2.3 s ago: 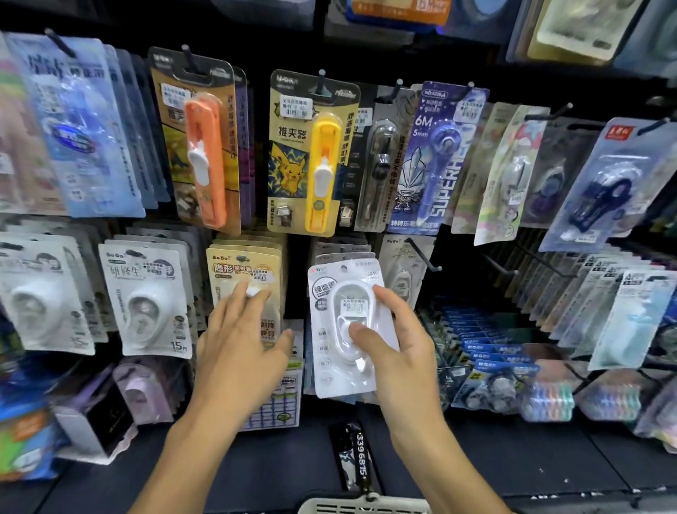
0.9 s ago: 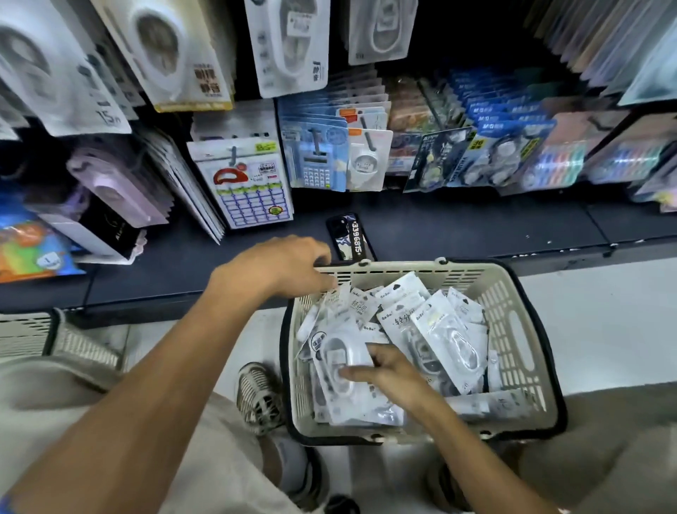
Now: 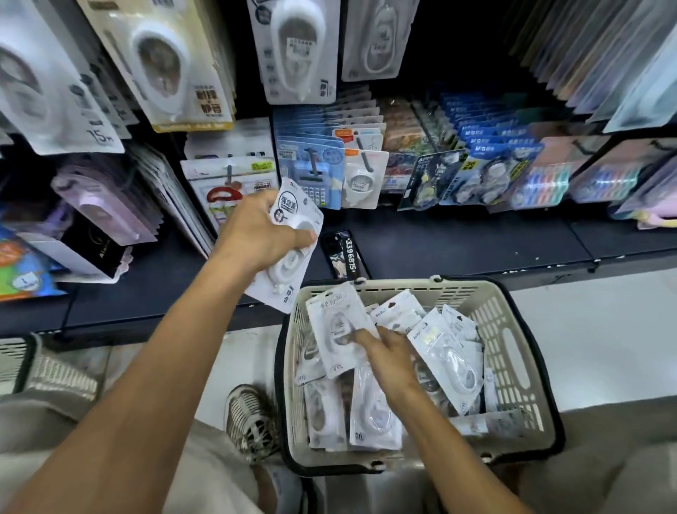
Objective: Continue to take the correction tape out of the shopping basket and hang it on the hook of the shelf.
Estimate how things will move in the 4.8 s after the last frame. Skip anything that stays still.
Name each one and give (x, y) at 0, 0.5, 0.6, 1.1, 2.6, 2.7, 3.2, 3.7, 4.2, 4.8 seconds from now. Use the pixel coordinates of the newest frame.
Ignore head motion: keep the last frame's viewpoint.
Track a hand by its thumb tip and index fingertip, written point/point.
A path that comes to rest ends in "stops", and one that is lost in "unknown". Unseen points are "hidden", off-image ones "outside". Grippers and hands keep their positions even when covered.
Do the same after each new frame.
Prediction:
white correction tape pack with round logo: (288, 246) (343, 306) (349, 329) (336, 334) (212, 47) (212, 47) (288, 158) (296, 161) (296, 91) (287, 72)
white BoBo correction tape pack: (341, 329) (367, 273) (360, 276) (347, 281) hidden hidden (278, 104) (300, 107) (387, 106) (385, 44)
white BoBo correction tape pack: hidden hidden hidden hidden (293, 41) (294, 37) (337, 55) (440, 56) outside hidden
white BoBo correction tape pack: (449, 358) (447, 347) (447, 345) (446, 336) outside (460, 2) outside outside hidden hidden
left hand: (318, 238)/(305, 216) (382, 267)/(374, 265) (385, 290)/(372, 274) (369, 296)/(352, 271) (295, 59)/(283, 22) (295, 59)/(286, 19) (343, 72)/(321, 39) (306, 25)/(287, 11) (285, 21)/(292, 17) (265, 11)/outside
right hand: (347, 337)/(343, 339) (386, 298)/(375, 318) (404, 291)/(388, 316) (440, 348)/(452, 309) outside/(477, 23) (477, 22)/(482, 44) (354, 89)/(359, 95) (460, 74)/(460, 67) (404, 61)/(403, 53) (366, 101)/(393, 72)

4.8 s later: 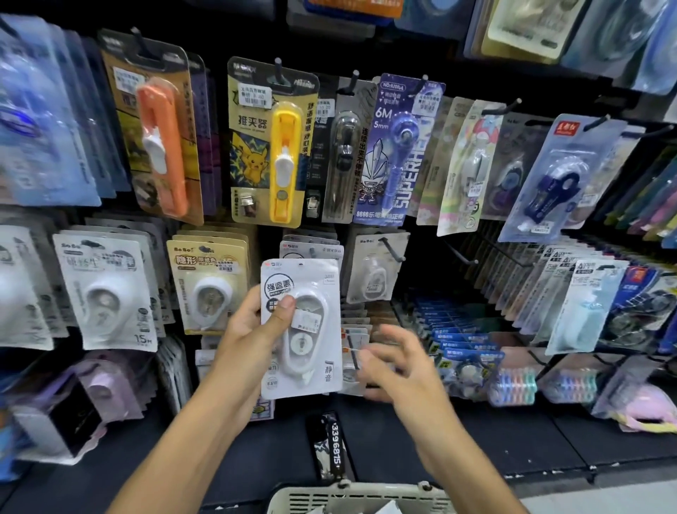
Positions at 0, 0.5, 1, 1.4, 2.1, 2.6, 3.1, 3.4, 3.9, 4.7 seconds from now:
white correction tape pack with round logo: (301, 326) (310, 307) (306, 281) stops
white BoBo correction tape pack: hidden hidden hidden hidden hidden (318, 481) hidden hidden hidden (343, 215)
white BoBo correction tape pack: hidden hidden hidden hidden outside outside (307, 492) outside hidden hidden
white BoBo correction tape pack: outside outside outside outside outside outside outside outside outside (344, 306)
white BoBo correction tape pack: hidden hidden hidden outside outside outside outside outside outside (428, 377)
left hand: (294, 299)/(301, 285) (266, 301)/(265, 283) (269, 335)/(260, 300) outside (306, 496)/(308, 492) outside/(335, 508) (322, 510)/(306, 475) outside/(312, 495) outside/(335, 502) (353, 320)/(319, 275)
right hand: (356, 351)/(375, 323) (312, 307)/(313, 294) (325, 331)/(333, 338) outside outside outside outside outside outside (435, 374)/(442, 355)

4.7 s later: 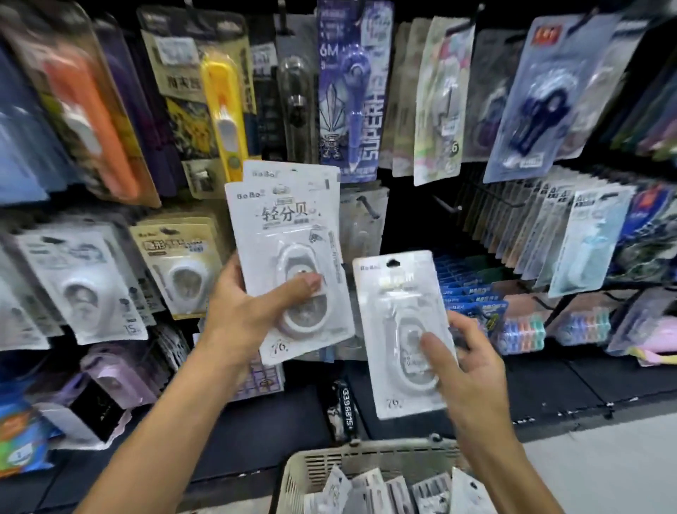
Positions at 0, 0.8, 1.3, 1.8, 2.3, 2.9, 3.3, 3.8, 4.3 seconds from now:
white BoBo correction tape pack: (294, 175) hidden hidden (283, 244) (288, 264) (301, 263) (380, 277) (396, 276) (368, 246)
white BoBo correction tape pack: hidden hidden (279, 255) (318, 259) (383, 281) (361, 248) hidden hidden hidden
white BoBo correction tape pack: (293, 270) (302, 277) (386, 278) (367, 242) (347, 205) hidden hidden hidden hidden
white BoBo correction tape pack: (405, 334) (357, 230) (357, 230) hidden hidden hidden hidden hidden hidden
left hand: (314, 284)/(285, 244) (336, 291)/(310, 257) (287, 272)/(272, 246) (327, 279)/(300, 253) (267, 263)/(265, 243) (281, 262)/(281, 245) (341, 269)/(325, 248) (312, 282)/(312, 240) (312, 288)/(313, 244)
right hand: (414, 330)/(424, 311) (347, 299)/(353, 285) (400, 286)/(399, 284) (326, 304)/(346, 272) (408, 302)/(425, 293) (369, 293)/(386, 255) (372, 285)/(381, 263) (398, 276)/(396, 263) (362, 255)/(369, 232)

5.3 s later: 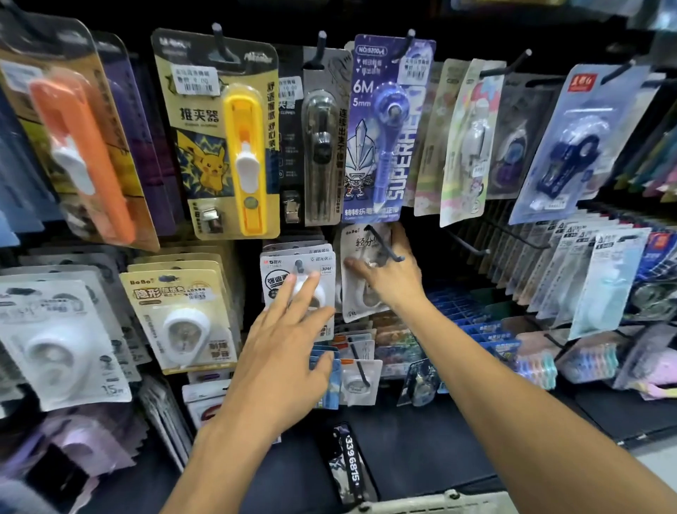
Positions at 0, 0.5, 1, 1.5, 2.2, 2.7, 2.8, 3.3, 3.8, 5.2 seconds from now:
white BoBo correction tape pack: hidden hidden hidden outside (444, 443) (465, 458) (459, 450) (444, 446) (472, 339) (424, 321)
white BoBo correction tape pack: hidden outside outside outside (484, 428) (472, 356) (456, 348) (427, 472) (392, 395) (289, 345)
white BoBo correction tape pack: hidden hidden hidden hidden hidden hidden hidden (349, 466) (313, 358) (349, 338)
left hand: (333, 344)/(337, 295) (394, 475)/(398, 428) outside outside (415, 430)/(387, 391) (420, 445)/(400, 390) (419, 434)/(396, 384) (422, 422)/(389, 382) (375, 437)/(347, 360) (327, 389)/(300, 328)
right hand: (344, 259)/(384, 224) outside outside outside (498, 397)/(472, 380) (487, 371)/(488, 366) (499, 376)/(471, 356) (440, 404)/(430, 402) (486, 345)/(467, 349) (420, 342)/(453, 302)

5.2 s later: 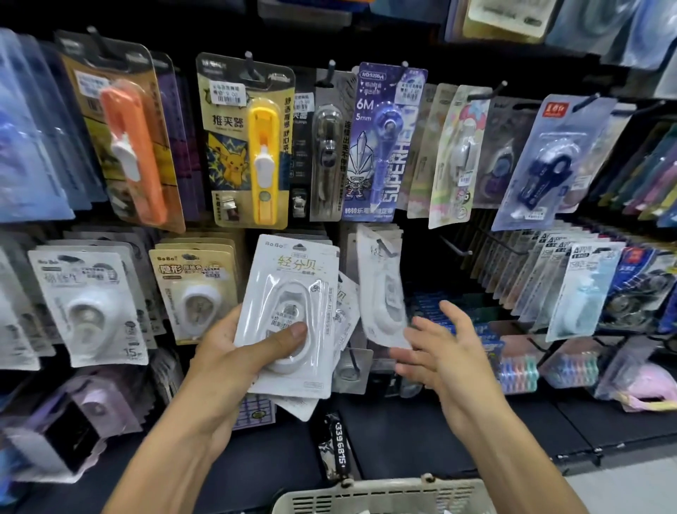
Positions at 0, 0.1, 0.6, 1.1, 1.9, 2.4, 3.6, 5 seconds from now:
white BoBo correction tape pack: (289, 316) (288, 315) (334, 307) (397, 314) (360, 283) hidden hidden hidden
white BoBo correction tape pack: (341, 318) (348, 312) (321, 308) (296, 305) (410, 314) (376, 291) (374, 310) (374, 310)
left hand: (318, 350)/(299, 304) (302, 334)/(293, 300) (337, 340)/(343, 318) (300, 317)/(305, 290) (310, 326)/(300, 272) (316, 335)/(309, 278) (329, 480)/(345, 480) (354, 475)/(359, 483)
right hand: (403, 327)/(435, 296) (393, 339)/(417, 305) (335, 349)/(337, 323) (412, 321)/(423, 304) (429, 326)/(432, 302) (378, 309)/(385, 269) outside (370, 493)/(373, 506)

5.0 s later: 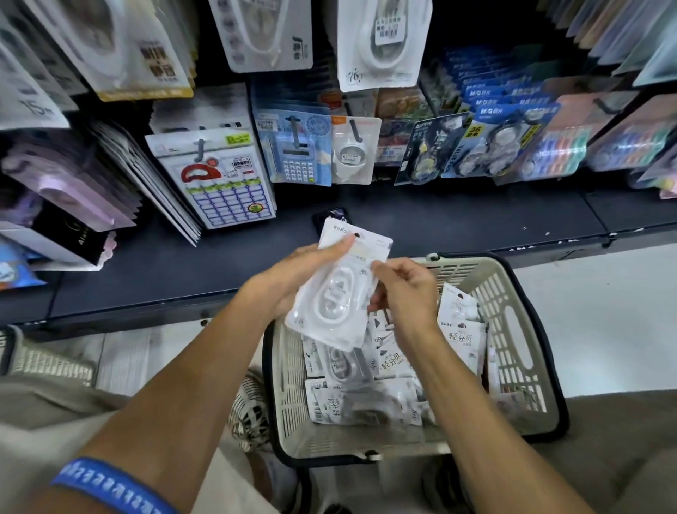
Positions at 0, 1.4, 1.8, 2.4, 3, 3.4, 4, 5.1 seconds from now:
white BoBo correction tape pack: (338, 284) (306, 267) (296, 309) (280, 305) hidden hidden hidden (315, 134)
white BoBo correction tape pack: hidden (352, 328) (335, 294) (300, 301) (344, 296) (342, 299) (348, 277) (324, 83)
white BoBo correction tape pack: hidden hidden hidden (358, 325) (391, 282) (389, 280) (401, 260) outside
white BoBo correction tape pack: (463, 348) (463, 348) (463, 348) (463, 348) (463, 348) (461, 358) (433, 362) outside
left hand: (355, 247)/(361, 257) (317, 262)/(307, 244) (348, 282)/(341, 283) (323, 307)/(308, 274) (381, 262)/(373, 272) (390, 284)/(387, 265) (406, 261)/(395, 225) outside
right hand: (372, 266)/(374, 274) (366, 333)/(360, 327) (348, 290)/(344, 293) (366, 337)/(369, 333) (403, 303)/(394, 306) (438, 333)/(438, 340) (424, 387)/(446, 357) outside

